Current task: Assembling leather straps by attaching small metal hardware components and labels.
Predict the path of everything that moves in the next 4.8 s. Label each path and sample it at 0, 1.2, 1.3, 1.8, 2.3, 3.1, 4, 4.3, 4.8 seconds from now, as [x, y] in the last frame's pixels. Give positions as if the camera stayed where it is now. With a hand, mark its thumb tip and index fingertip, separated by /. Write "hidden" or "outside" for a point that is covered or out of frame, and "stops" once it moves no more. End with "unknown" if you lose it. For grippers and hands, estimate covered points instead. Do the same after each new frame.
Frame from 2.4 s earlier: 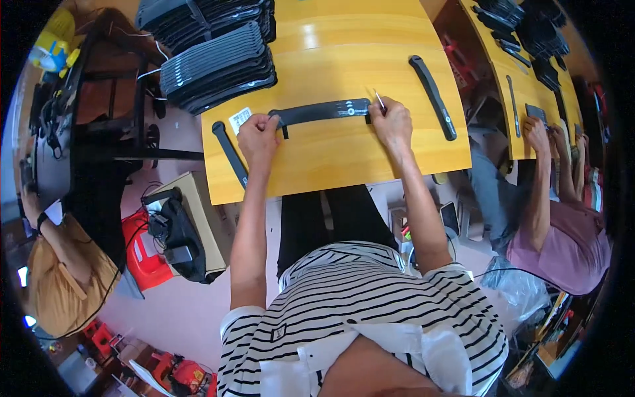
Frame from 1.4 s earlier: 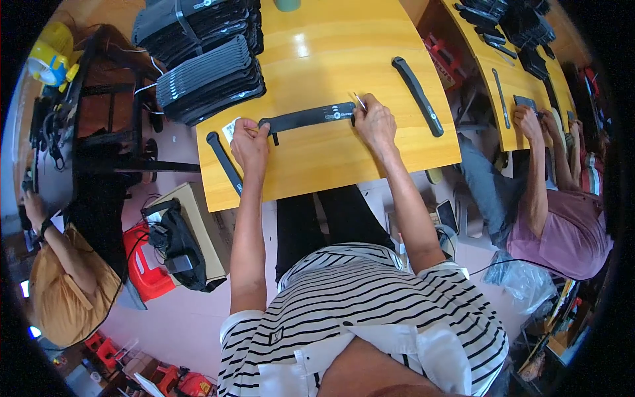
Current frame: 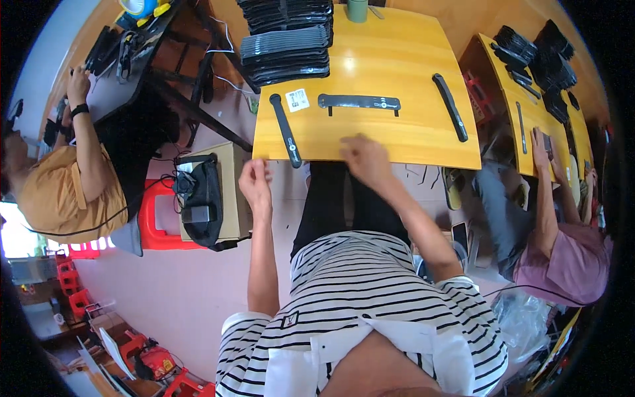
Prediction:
bunch of black straps: [285, 129] [265, 157] [261, 158] [255, 171] [256, 194] [264, 194] [271, 155] [301, 156] [300, 159]
orange-handled awl: hidden [327, 187] [325, 186] [324, 181] [320, 179] [326, 178] [341, 174] [339, 186] [340, 185]
left hand: [265, 160]/[267, 159] [281, 157]/[287, 153] [280, 159]/[284, 153] [293, 165]/[289, 154] [297, 172]/[291, 162] [313, 173]/[308, 164] [296, 159]/[304, 155] [299, 157]/[312, 161] [311, 170]/[323, 164]
right hand: [345, 150]/[346, 139] [330, 185]/[319, 167] [325, 187]/[316, 166] [326, 179]/[314, 156] [320, 181]/[311, 161] [324, 176]/[317, 159] [337, 175]/[330, 168] [341, 189]/[324, 175] [336, 182]/[323, 169]

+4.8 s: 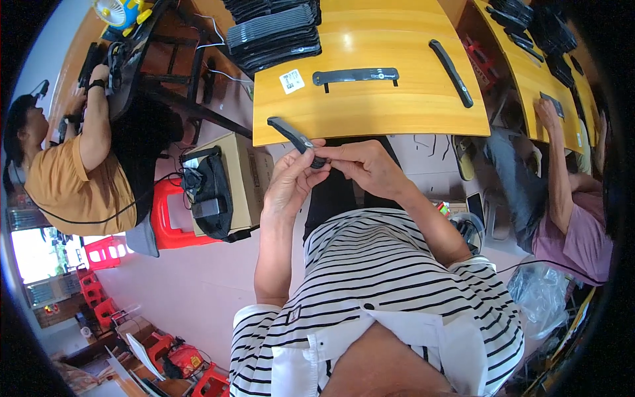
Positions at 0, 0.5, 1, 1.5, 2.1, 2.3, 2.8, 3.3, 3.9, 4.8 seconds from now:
bunch of black straps: [297, 140] [306, 139] [313, 138] [365, 187] [354, 160] [353, 184] [276, 123] [284, 113] stops
orange-handled awl: [339, 162] [360, 167] [364, 161] [381, 116] [389, 125] [463, 69] [498, 108] [466, 118] [428, 123] [411, 82]
black strap with logo: hidden hidden hidden [366, 152] [365, 133] [422, 75] [450, 75] [434, 113] [367, 136] [357, 85]
left hand: [308, 149]/[320, 141] [326, 162]/[332, 148] [334, 169]/[340, 150] [378, 226]/[383, 200] [359, 176]/[364, 166] [343, 212]/[351, 202] [271, 114]/[279, 112] [285, 104]/[274, 95] [331, 142]/[333, 146] [317, 85]/[314, 89]
right hand: [335, 159]/[319, 146] [345, 153]/[331, 154] [344, 174]/[338, 161] [363, 118]/[361, 117] [377, 97]/[375, 100] [463, 46]/[462, 47] [498, 77]/[492, 74] [450, 119]/[442, 113] [415, 127]/[409, 122] [396, 83]/[398, 84]

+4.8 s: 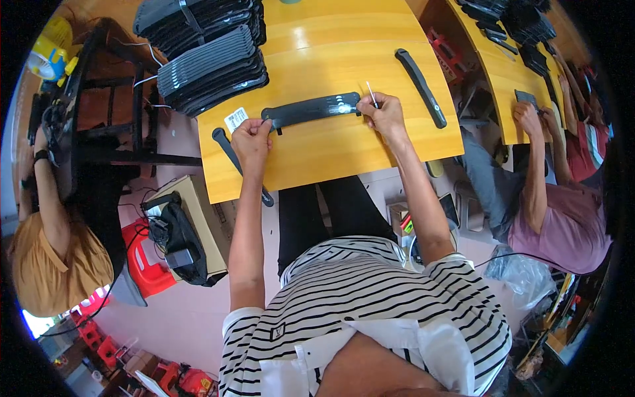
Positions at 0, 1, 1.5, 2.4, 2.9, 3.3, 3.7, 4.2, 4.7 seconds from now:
orange-handled awl: [375, 102] [374, 103] [372, 103] [371, 102] [370, 102] [371, 101] [370, 99] [357, 111] [355, 114]
left hand: [269, 120]/[266, 123] [269, 119]/[267, 126] [268, 117]/[266, 124] [269, 118]/[266, 125] [268, 119]/[265, 126] [270, 118]/[264, 125] [260, 117]/[260, 123] [321, 126]/[301, 96] [315, 133]/[293, 101]
right hand: [358, 105]/[361, 106] [360, 104]/[362, 106] [361, 103]/[362, 105] [362, 101]/[363, 104] [363, 101]/[363, 103] [364, 101]/[364, 102] [363, 97]/[365, 99] [356, 113]/[353, 97] [350, 120]/[354, 101]

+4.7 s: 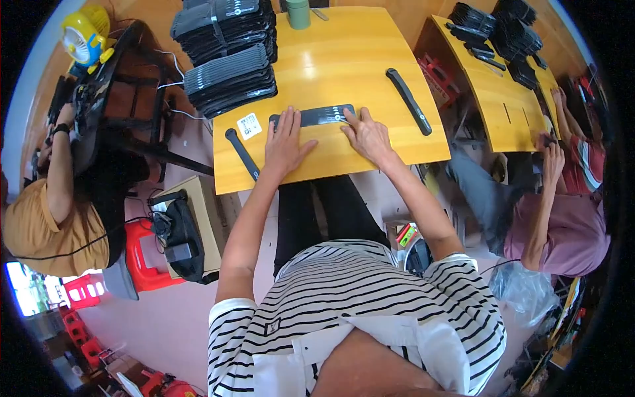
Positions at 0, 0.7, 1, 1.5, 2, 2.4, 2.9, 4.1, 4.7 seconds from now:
bunch of black straps: [244, 156] [246, 157] [244, 168] [235, 179] [204, 189] [205, 190] [201, 205] [228, 182] [248, 178]
orange-handled awl: [349, 124] [504, 98] [431, 139] [310, 203] [281, 199] [282, 201] [282, 199] [292, 204] [292, 211]
left hand: [314, 141]/[296, 111] [263, 174]/[242, 171] [262, 172]/[258, 171] [263, 180]/[268, 173] [237, 188]/[234, 175] [238, 188]/[235, 177] [249, 191]/[238, 180] [249, 192]/[252, 182] [260, 189]/[273, 189]
right hand: [345, 129]/[349, 113] [519, 77]/[521, 59] [316, 178]/[309, 162] [292, 183]/[286, 176] [287, 203]/[265, 179] [287, 202]/[265, 180] [286, 202]/[267, 177] [294, 203]/[279, 188] [297, 213]/[272, 198]

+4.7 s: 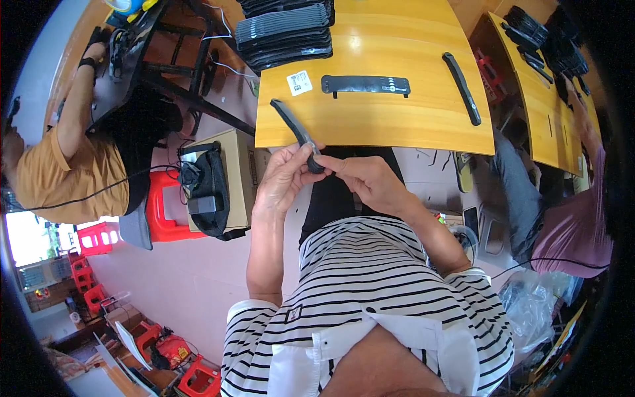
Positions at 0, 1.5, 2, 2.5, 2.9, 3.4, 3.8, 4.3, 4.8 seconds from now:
bunch of black straps: [297, 131] [358, 168] [359, 175] [364, 173] [369, 169] [282, 127] [284, 109] stops
orange-handled awl: [339, 172] [371, 194] [375, 177] [399, 169] [477, 78] [518, 85] [481, 118] [432, 156] [438, 142]
black strap with logo: hidden hidden hidden hidden [446, 85] [464, 73] [458, 94] [366, 149] [376, 127]
left hand: [308, 144]/[321, 147] [350, 196]/[345, 213] [365, 186]/[361, 210] [359, 173]/[355, 199] [310, 210]/[306, 232] [281, 154]/[295, 165] [289, 152]/[309, 165] [335, 137]/[347, 135] [326, 122]/[330, 117]
right hand: [343, 176]/[320, 155] [358, 205]/[369, 198] [369, 191]/[378, 197] [394, 149]/[403, 164] [490, 54]/[492, 65] [515, 56]/[514, 76] [495, 104]/[489, 94] [417, 163]/[413, 154] [423, 131]/[422, 131]

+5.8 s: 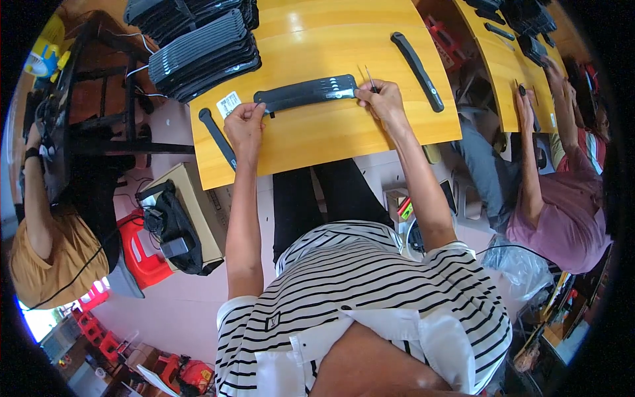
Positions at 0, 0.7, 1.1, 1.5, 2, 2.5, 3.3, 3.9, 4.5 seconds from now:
orange-handled awl: [374, 87] [372, 88] [372, 87] [370, 87] [370, 86] [369, 88] [371, 62] [331, 51] [332, 50]
left hand: [262, 104]/[260, 107] [262, 105]/[259, 108] [262, 104]/[259, 108] [262, 104]/[258, 108] [263, 105]/[258, 110] [262, 106]/[257, 111] [277, 94]/[263, 84] [329, 99]/[300, 69] [282, 101]/[251, 82]
right hand: [356, 93]/[360, 96] [354, 91]/[359, 93] [355, 90]/[359, 94] [355, 91]/[359, 96] [357, 92]/[361, 96] [355, 92]/[360, 97] [365, 62]/[368, 66] [330, 61]/[337, 56] [335, 58]/[341, 55]

